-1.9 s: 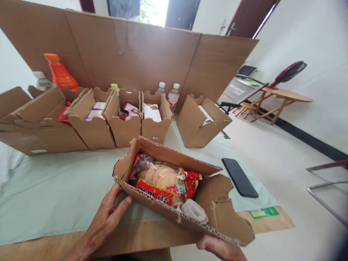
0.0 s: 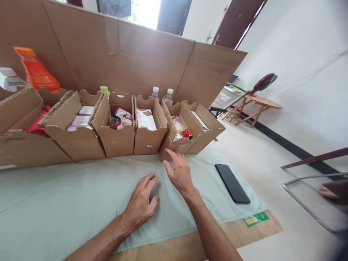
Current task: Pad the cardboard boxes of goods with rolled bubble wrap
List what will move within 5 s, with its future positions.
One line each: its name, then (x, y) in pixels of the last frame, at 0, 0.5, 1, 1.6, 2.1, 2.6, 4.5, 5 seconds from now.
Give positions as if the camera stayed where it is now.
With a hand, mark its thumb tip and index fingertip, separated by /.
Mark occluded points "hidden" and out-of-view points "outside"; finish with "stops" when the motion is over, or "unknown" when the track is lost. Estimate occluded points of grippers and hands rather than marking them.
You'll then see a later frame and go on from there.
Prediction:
cardboard box with white carton: (149, 125) (149, 125) (150, 134) (191, 222) (111, 163) (108, 158) stops
bubble wrap sheet: hidden hidden hidden hidden hidden hidden outside (143, 237)
left hand: (153, 196)/(159, 178) (153, 196)/(160, 179) (136, 178)/(131, 159) (136, 226)/(128, 191) (82, 198)/(62, 177) (83, 190)/(63, 167) unknown
right hand: (167, 160)/(164, 150) (166, 158)/(164, 146) (159, 147)/(154, 148) outside/(242, 241) (155, 177)/(151, 150) (153, 172)/(159, 150) (111, 236)/(111, 217) (157, 211)/(159, 208)

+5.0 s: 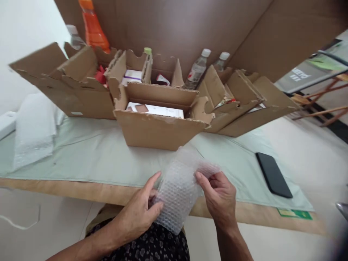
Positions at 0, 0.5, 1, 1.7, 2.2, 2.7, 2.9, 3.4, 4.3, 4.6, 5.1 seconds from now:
bubble wrap sheet: (181, 187) (198, 173) (199, 169) (195, 170) (196, 171) (195, 173) (198, 177) (195, 176) (192, 194) (192, 162) (193, 120)
left hand: (164, 201)/(161, 171) (168, 196)/(180, 185) (180, 198)/(197, 188) (183, 182)/(189, 171) (182, 191)/(191, 189) (182, 178)/(185, 176) (184, 190)/(190, 183) (182, 174)/(183, 169) (190, 197)/(191, 195) (159, 179)/(162, 162) (157, 186)/(163, 174)
right hand: (197, 172)/(198, 171) (220, 192)/(219, 176) (212, 202)/(204, 196) (212, 212)/(204, 209) (208, 195)/(198, 190) (208, 200)/(202, 193) (210, 194)/(201, 190) (205, 191)/(200, 184) (200, 203)/(197, 194) unknown

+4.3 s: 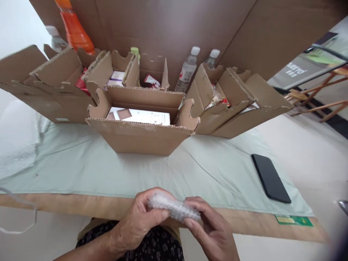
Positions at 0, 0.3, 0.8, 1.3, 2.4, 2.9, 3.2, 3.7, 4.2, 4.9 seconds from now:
cardboard box with white carton: (142, 122) (142, 122) (142, 122) (142, 122) (106, 138) (183, 177) (186, 179) (200, 145) (189, 120) (183, 83)
bubble wrap sheet: (174, 207) (175, 171) (177, 124) (175, 126) (221, 210) (221, 210) (221, 210) (221, 210) hidden hidden
left hand: (172, 211)/(175, 207) (141, 190)/(145, 171) (140, 196)/(145, 184) (136, 195)/(141, 179) (94, 172)/(81, 148) (136, 176)/(135, 159) (143, 165)/(143, 150) (175, 155)/(170, 135) (171, 155)/(165, 129) (168, 157)/(164, 132)

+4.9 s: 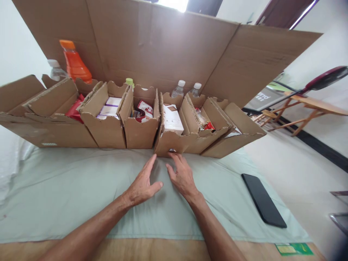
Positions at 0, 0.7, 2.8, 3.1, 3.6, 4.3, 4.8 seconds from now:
long bubble wrap sheet: hidden hidden outside outside outside (88, 238) (76, 194)
right hand: (168, 164)/(166, 153) (153, 137)/(151, 118) (105, 205)/(92, 208) (17, 191)/(1, 199) (12, 199)/outside outside (99, 231)/(95, 225)

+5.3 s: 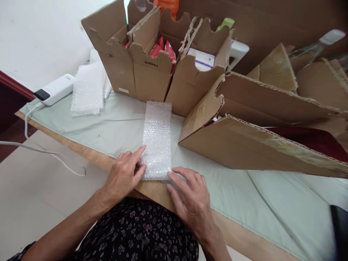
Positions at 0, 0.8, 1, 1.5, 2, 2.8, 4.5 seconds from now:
cardboard box with dark red pouch: (264, 129) (264, 129) (264, 129) (264, 129) (264, 129) (264, 129) (262, 144)
long bubble wrap sheet: (157, 141) (156, 144) (154, 143) (157, 144) (155, 150) (149, 156) hidden
left hand: (142, 162)/(146, 147) (142, 167)/(147, 159) (142, 166)/(145, 156) (145, 157)/(148, 148) (143, 159)/(147, 149) (141, 152)/(141, 143) (203, 150)/(230, 155)
right hand: (172, 180)/(166, 173) (169, 171)/(163, 166) (163, 173)/(157, 169) (166, 171)/(162, 164) (170, 167)/(165, 159) (158, 165)/(155, 155) unknown

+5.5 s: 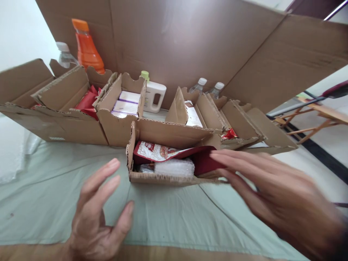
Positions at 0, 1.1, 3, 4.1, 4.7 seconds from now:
cardboard box with dark red pouch: (175, 156) (189, 199) (156, 152) (164, 116) (164, 116)
cardboard box with white and purple packs: (123, 109) (123, 109) (123, 109) (123, 109) (125, 176)
left hand: (124, 194)/(123, 174) (133, 246)/(121, 203) (148, 246)/(162, 221) (110, 215)/(120, 205) (81, 220)/(60, 198)
right hand: (240, 176)/(225, 163) (201, 240)/(202, 232) (176, 168)/(171, 155) (133, 137)/(131, 113) (154, 231)/(145, 232)

